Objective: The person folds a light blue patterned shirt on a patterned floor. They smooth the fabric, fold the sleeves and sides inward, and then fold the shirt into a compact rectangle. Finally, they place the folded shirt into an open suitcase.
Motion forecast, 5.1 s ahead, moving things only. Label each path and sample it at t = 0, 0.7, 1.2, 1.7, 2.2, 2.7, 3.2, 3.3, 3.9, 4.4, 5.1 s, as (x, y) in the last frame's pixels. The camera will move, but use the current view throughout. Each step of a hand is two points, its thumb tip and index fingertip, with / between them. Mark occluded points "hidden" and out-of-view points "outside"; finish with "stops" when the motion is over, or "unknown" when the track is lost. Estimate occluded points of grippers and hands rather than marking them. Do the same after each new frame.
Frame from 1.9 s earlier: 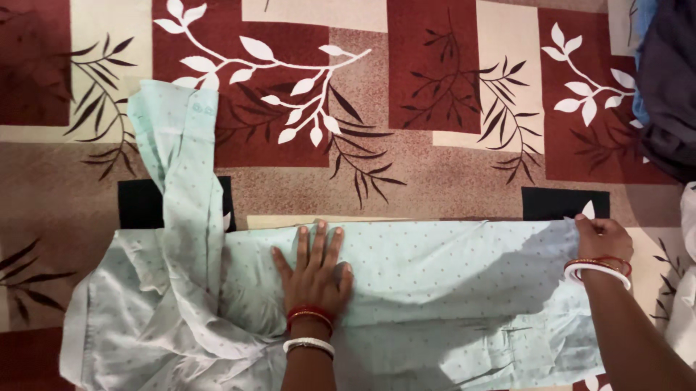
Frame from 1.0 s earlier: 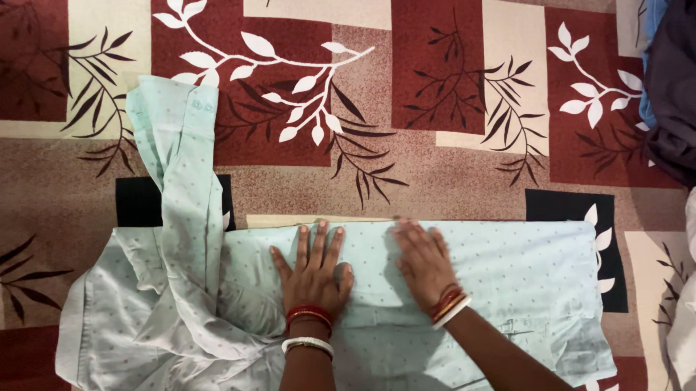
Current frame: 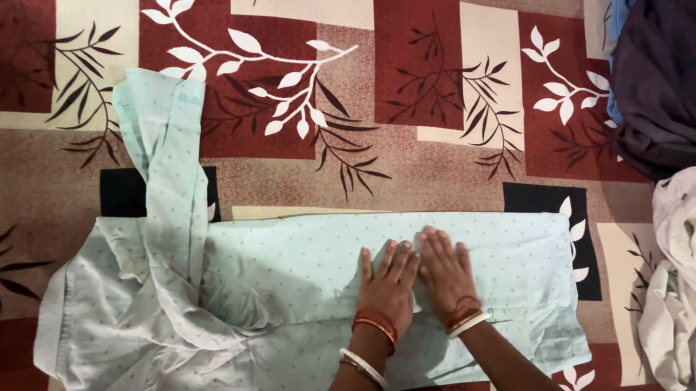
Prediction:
left hand: (405, 287)/(415, 255) (357, 276)/(341, 242) (327, 265)/(301, 237) (374, 252)/(366, 219) (322, 249)/(308, 216) (322, 251)/(308, 220) (321, 251)/(307, 220) (322, 250)/(308, 219) (322, 256)/(307, 224) (319, 255)/(302, 223) (312, 248)/(300, 217)
right hand: (429, 267)/(428, 235) (522, 264)/(536, 237) (519, 263)/(537, 238) (417, 256)/(423, 221) (492, 239)/(510, 209) (506, 243)/(525, 214) (498, 248)/(516, 219) (489, 250)/(505, 220) (403, 264)/(414, 224) (430, 251)/(448, 218) (367, 262)/(377, 226)

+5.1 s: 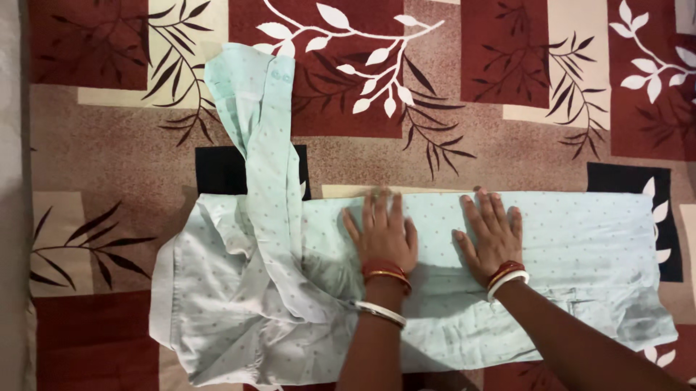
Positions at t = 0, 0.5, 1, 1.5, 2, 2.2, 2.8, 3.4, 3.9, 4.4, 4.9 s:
light blue patterned shirt: (419, 280) (414, 284) (418, 283) (412, 286) (400, 280) (401, 280) (407, 267) stops
left hand: (405, 215)/(392, 183) (245, 179)/(247, 158) (304, 359)/(312, 364) (226, 195)/(194, 205) (209, 207)/(211, 187) (209, 211)/(209, 185) (267, 220)/(280, 193) (274, 217)/(244, 184) (276, 216)/(227, 184) (287, 215)/(241, 181) (415, 219)/(396, 184)
right hand: (457, 232)/(468, 196) (457, 240)/(468, 205) (458, 237)/(469, 202) (459, 240)/(470, 205) (454, 236)/(466, 202) (455, 235)/(466, 201) (411, 244)/(407, 211) (367, 289)/(347, 259) (319, 243)/(316, 199) (420, 227)/(432, 190) (435, 221)/(442, 185)

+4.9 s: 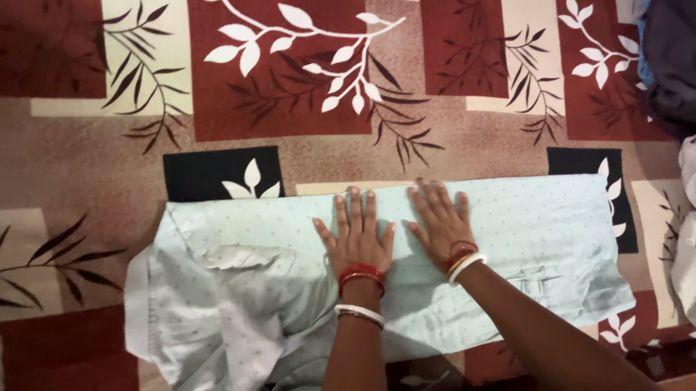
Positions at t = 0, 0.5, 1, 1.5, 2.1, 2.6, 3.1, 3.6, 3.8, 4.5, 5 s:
light blue patterned shirt: (386, 274) (386, 274) (386, 274) (386, 274) (386, 274) (386, 274) (386, 274) (415, 289) (409, 297) (393, 315) (399, 291)
left hand: (391, 225)/(369, 192) (390, 217)/(369, 186) (380, 213)/(361, 183) (377, 210)/(359, 179) (379, 207)/(359, 176) (336, 308)/(319, 274) (270, 366)/(240, 346) (259, 372)/(240, 347) (249, 373)/(240, 347) (232, 298)/(252, 265) (255, 250)/(245, 249)
right hand: (412, 224)/(415, 188) (489, 199)/(506, 168) (526, 192)/(539, 162) (551, 191)/(564, 162) (558, 199)/(573, 171) (481, 265)/(490, 231) (384, 324)/(380, 284) outside/(314, 383) outside (595, 341)/(572, 334) (595, 259)/(584, 241)

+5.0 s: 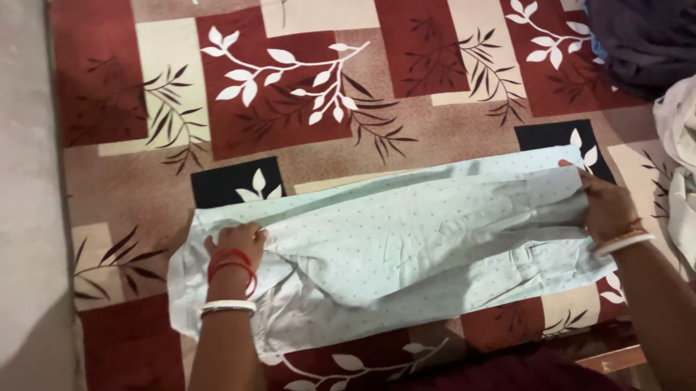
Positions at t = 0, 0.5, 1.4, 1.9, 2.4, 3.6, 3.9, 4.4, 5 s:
light blue patterned shirt: (391, 252) (397, 248) (399, 245) (408, 247) stops
left hand: (265, 234)/(260, 236) (257, 222)/(257, 225) (249, 227)/(247, 220) (314, 193)/(311, 173) (465, 193)/(446, 169) (316, 211)/(285, 197) (304, 217)/(277, 202) (321, 232)/(305, 211) (326, 236)/(308, 213)
right hand: (581, 195)/(565, 182) (577, 171)/(563, 172) (548, 174)/(552, 156) (553, 165)/(562, 150) (478, 188)/(475, 162) (480, 187)/(478, 162) (481, 189)/(479, 163) (411, 278)/(403, 274) (373, 316)/(367, 309)

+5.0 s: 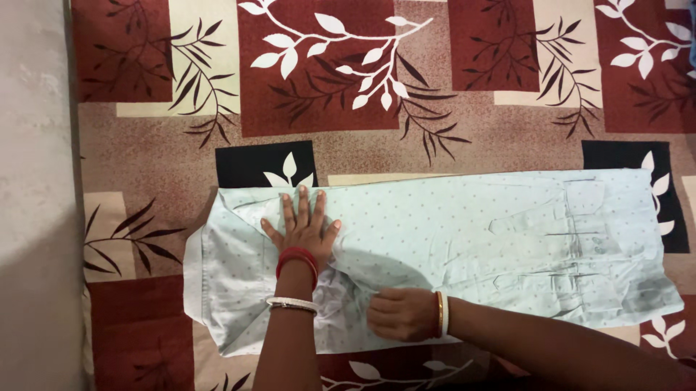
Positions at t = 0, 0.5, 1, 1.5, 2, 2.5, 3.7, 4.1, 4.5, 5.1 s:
light blue patterned shirt: (426, 258) (432, 258) (418, 252) (418, 252) (418, 252) (418, 252) (404, 244) (399, 245) (406, 242) (410, 237)
left hand: (338, 224)/(321, 193) (339, 223)/(322, 192) (410, 239)/(397, 204) (414, 233)/(402, 203) (413, 233)/(402, 204) (409, 231)/(400, 200) (441, 223)/(429, 193) (528, 205)/(519, 171) (530, 204)/(519, 169) (525, 199)/(511, 166)
right hand: (381, 326)/(375, 319) (390, 322)/(384, 313) (428, 240)/(419, 215) (438, 235)/(446, 196) (484, 222)/(502, 182) (522, 209)/(541, 172) (592, 178)/(607, 170) (600, 165)/(613, 164) (601, 163)/(611, 161) (552, 179)/(555, 150)

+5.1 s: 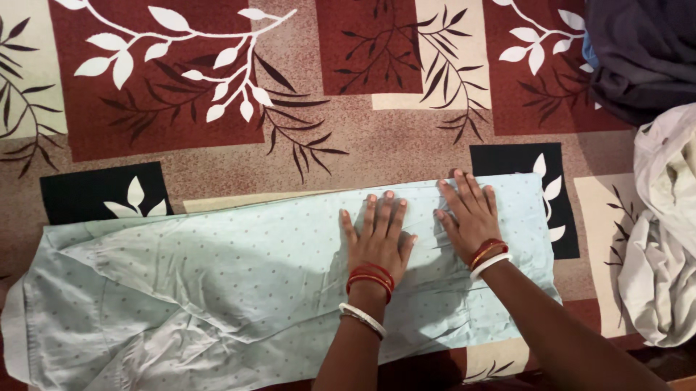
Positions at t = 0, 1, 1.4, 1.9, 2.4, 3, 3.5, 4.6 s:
light blue patterned shirt: (281, 289) (281, 289) (281, 289) (281, 289) (281, 289) (292, 283) (307, 297) (280, 297)
left hand: (412, 235)/(399, 199) (180, 222)/(125, 206) (170, 217)/(85, 213) (338, 224)/(307, 193) (434, 251)/(420, 213) (480, 261)/(464, 233) (494, 259)/(455, 238) (414, 264)/(427, 262)
right hand: (440, 212)/(444, 182) (443, 215)/(447, 185) (446, 213)/(449, 184) (446, 214)/(450, 183) (478, 218)/(494, 182) (545, 247)/(549, 248) (532, 274)/(526, 232) (423, 247)/(436, 203)

